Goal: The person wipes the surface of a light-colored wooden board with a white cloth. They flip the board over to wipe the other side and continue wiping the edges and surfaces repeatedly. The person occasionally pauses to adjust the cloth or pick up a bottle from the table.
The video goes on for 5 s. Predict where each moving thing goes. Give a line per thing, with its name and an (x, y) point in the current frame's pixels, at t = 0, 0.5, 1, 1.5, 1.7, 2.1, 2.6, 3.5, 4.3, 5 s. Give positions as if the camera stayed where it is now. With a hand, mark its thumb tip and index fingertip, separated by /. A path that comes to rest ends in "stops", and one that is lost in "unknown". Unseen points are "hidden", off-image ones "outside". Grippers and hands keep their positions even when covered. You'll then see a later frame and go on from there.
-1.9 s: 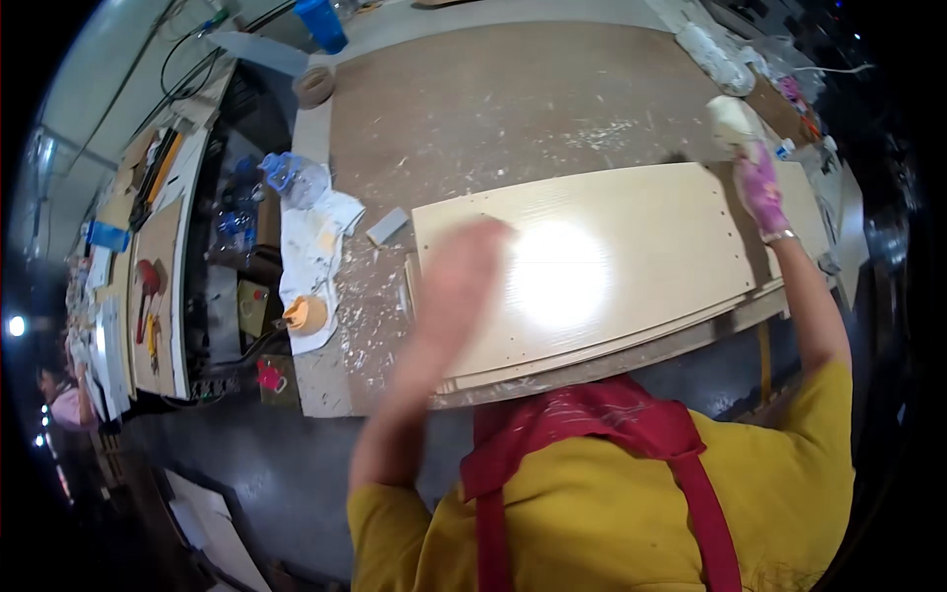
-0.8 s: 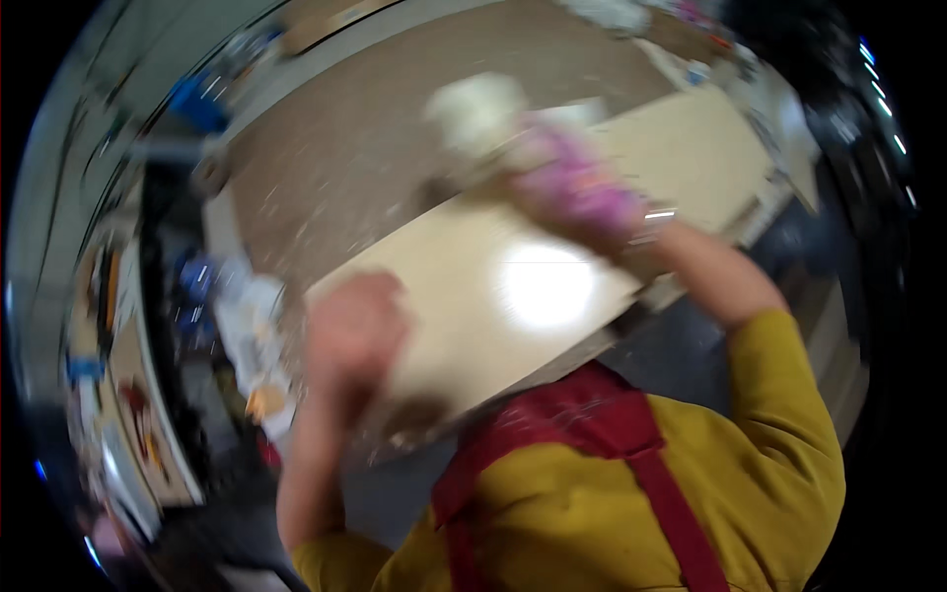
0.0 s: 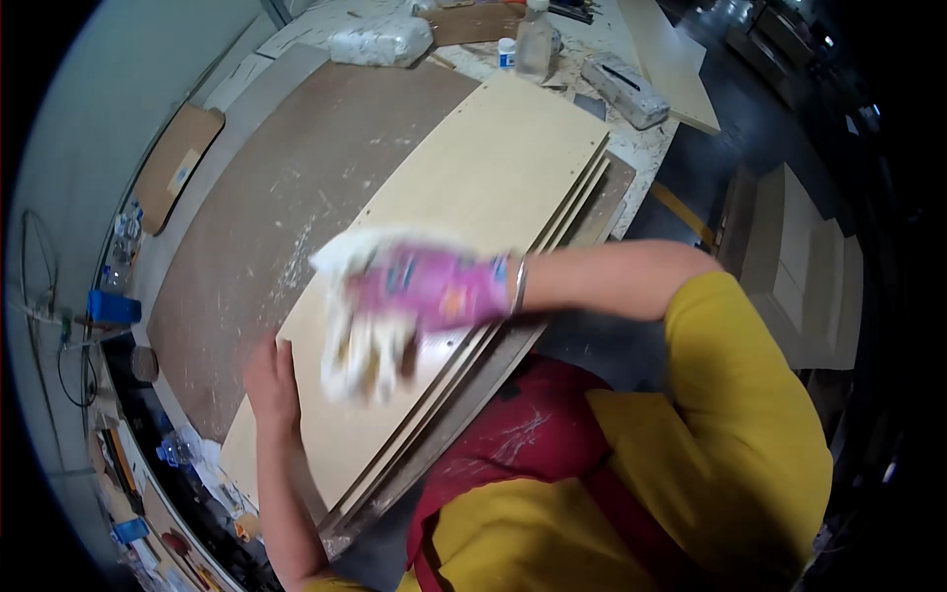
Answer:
white cloth: (363, 318) (387, 309) (378, 387) (306, 462) (305, 472) (581, 172) (611, 120) (353, 209) (401, 134) (477, 115)
light wooden board: (422, 244) (440, 242) (381, 328) (365, 337) (383, 323) (395, 329) (400, 316) (384, 276) (400, 251) (395, 256)
left hand: (282, 347)/(273, 335) (282, 346)/(279, 341) (291, 334)/(281, 326) (250, 388)/(253, 382) (250, 391)/(253, 385) (319, 402)/(276, 360) (398, 437)/(393, 405) (255, 297)/(255, 313) (257, 307)/(260, 322) (257, 306)/(258, 325)
right hand: (408, 338)/(349, 304) (434, 362)/(376, 322) (437, 431)/(371, 425) (352, 508)/(320, 519) (359, 495)/(326, 506) (621, 184)/(599, 143) (626, 115)/(617, 96) (385, 236)/(355, 187) (400, 153)/(393, 119) (483, 169)/(486, 122)

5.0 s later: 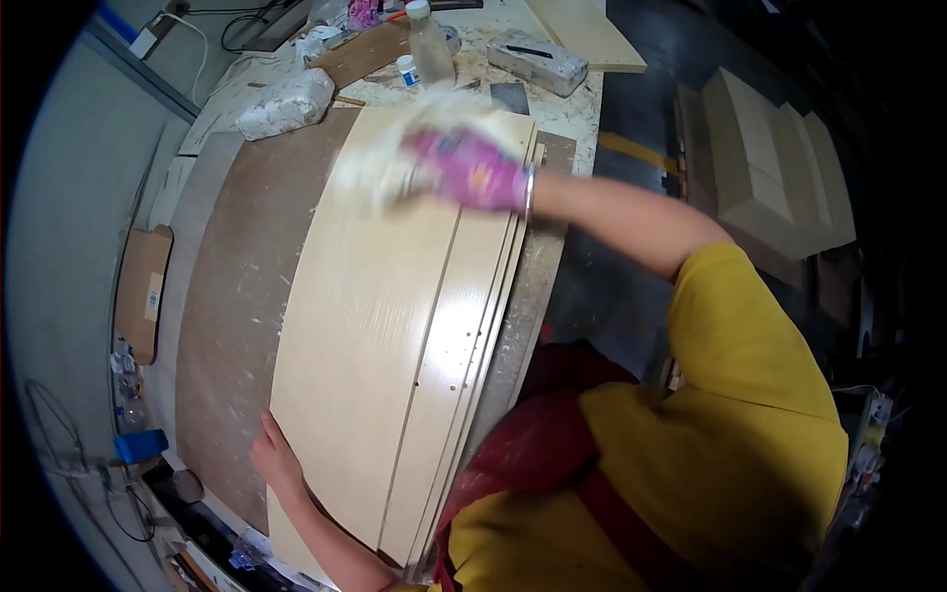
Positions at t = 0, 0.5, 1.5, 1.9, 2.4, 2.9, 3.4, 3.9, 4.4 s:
white cloth: (388, 160) (417, 150) (343, 549) (234, 479) (269, 553) (290, 576) (319, 579) (278, 566) (271, 244)
light wooden board: (370, 318) (363, 312) (344, 427) (334, 484) (336, 488) (335, 488) (350, 489) (341, 483) (348, 454)
left hand: (264, 413)/(273, 427) (265, 412)/(275, 426) (266, 492)/(281, 485) (325, 504)/(303, 495) (396, 494)/(346, 480) (388, 501)/(351, 481) (396, 495)/(361, 477) (396, 494)/(359, 476) (403, 494)/(351, 477)
right hand: (414, 211)/(400, 162) (422, 195)/(424, 137) (390, 572)/(370, 588) (234, 475)/(234, 471) (281, 551)/(285, 536) (312, 563)/(297, 561) (320, 561)/(304, 564) (292, 555)/(278, 553) (290, 238)/(288, 228)

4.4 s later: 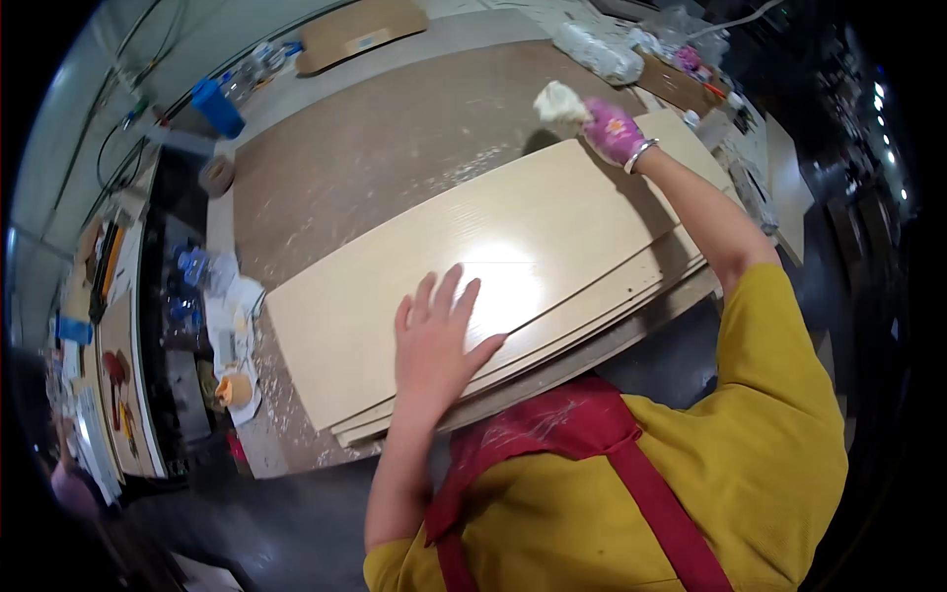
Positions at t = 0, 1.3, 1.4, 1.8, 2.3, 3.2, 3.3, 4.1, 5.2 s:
white cloth: (561, 104) (577, 300) (564, 280) (562, 267) (623, 250) (660, 238) (654, 234) (707, 198) (744, 183)
light wooden board: (496, 263) (539, 168) (526, 145) (506, 134) (648, 152) (654, 270) (655, 269) (666, 258) (614, 285)
stack of light wooden boards: (570, 329) (542, 254) (522, 230) (502, 210) (458, 181) stops
left hand: (496, 338)/(471, 283) (460, 144)/(447, 153) (453, 126)/(439, 138) (432, 107)/(411, 116) (527, 169)/(477, 163) (557, 319)/(526, 322) (555, 317)/(525, 322) (562, 303)/(533, 303) (580, 300)/(554, 296)
right hand: (580, 115)/(580, 110) (578, 280)/(569, 284) (562, 255)/(555, 253) (559, 235)/(549, 238) (626, 234)/(610, 225) (642, 278)/(648, 244) (649, 267)/(657, 236) (700, 233)/(712, 199) (753, 203)/(755, 181)

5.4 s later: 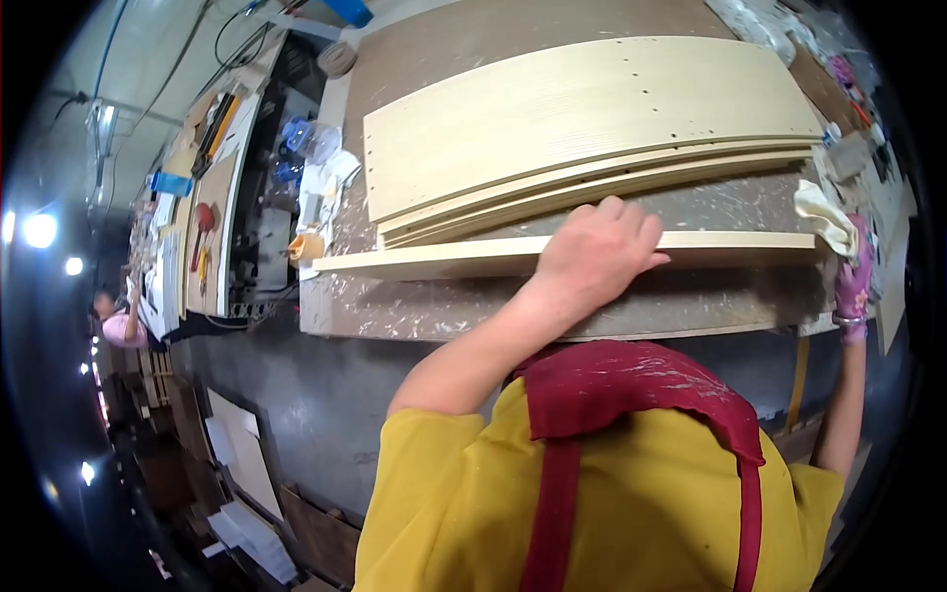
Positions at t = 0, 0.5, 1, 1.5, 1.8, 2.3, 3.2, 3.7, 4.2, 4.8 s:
white cloth: (826, 219) (893, 231) (870, 213) hidden (832, 95) (849, 128) (811, 188) (809, 215) (816, 218) (804, 214)
light wooden board: (592, 255) (711, 246) (816, 239) (779, 241) (818, 257) (823, 272) stops
clear bottle with white cap: (849, 154) (849, 154) (849, 154) (849, 154) (841, 158) (822, 189) (797, 172) (802, 149) (811, 140) (836, 156)
left hand: (658, 256)/(630, 237) (674, 262)/(674, 227) (712, 255)/(729, 203) (688, 257)/(701, 211) (726, 261)/(715, 238) (793, 207)/(796, 152) (771, 187)/(785, 146) (778, 151)/(812, 138) (789, 135)/(818, 137) (816, 156)/(835, 165)
right hand: (844, 248)/(849, 213) (907, 249)/(901, 227) (896, 221)/(888, 206) unknown

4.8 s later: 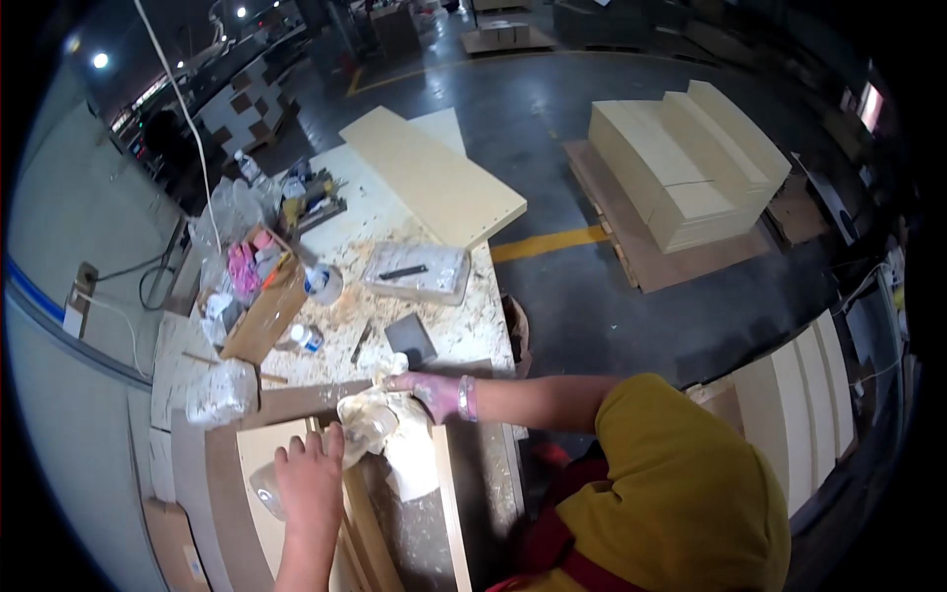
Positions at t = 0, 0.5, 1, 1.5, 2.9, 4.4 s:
white cloth: (397, 429) (395, 416) (400, 415) (384, 419) (394, 464) (380, 472)
light wooden board: (456, 533) (456, 533) (456, 533) (456, 533) (453, 591) outside
clear bottle with white cap: (318, 459) (330, 386) (292, 337) (300, 347) stops
left hand: (328, 468)/(329, 429) (326, 419)/(307, 369) (316, 343)/(275, 334) (382, 547)/(356, 513) outside outside
right hand: (383, 383)/(375, 400) (407, 362)/(393, 373) (422, 374)/(414, 383) (404, 382)/(389, 391) (433, 457)/(407, 448) (429, 455)/(402, 436)

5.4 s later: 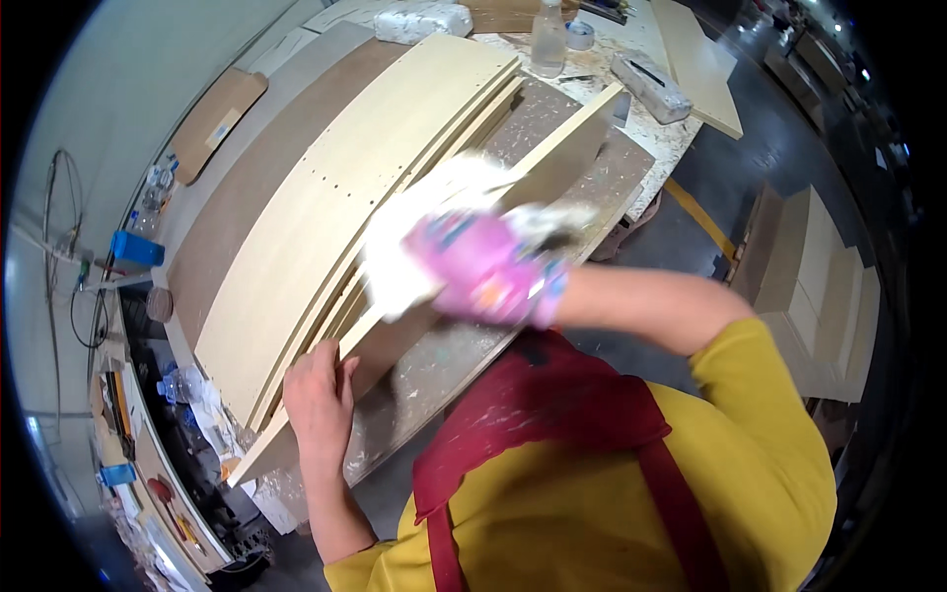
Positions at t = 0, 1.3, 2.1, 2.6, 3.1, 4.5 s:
white cloth: (422, 229) (278, 439) (265, 453) (346, 348) (608, 242) (548, 310)
light wooden board: (414, 303) (336, 374) (325, 376) (341, 375) (423, 321) (371, 340)
left hand: (352, 361)/(334, 356) (263, 458)/(235, 448) (267, 449)/(254, 440) (266, 454)/(245, 452) (267, 472)/(255, 468) (253, 526)/(233, 506)
right hand: (442, 272)/(434, 240) (304, 425)/(279, 416) (275, 446)/(251, 435) (384, 333)/(351, 321) (600, 199)/(595, 196) (525, 256)/(513, 263)

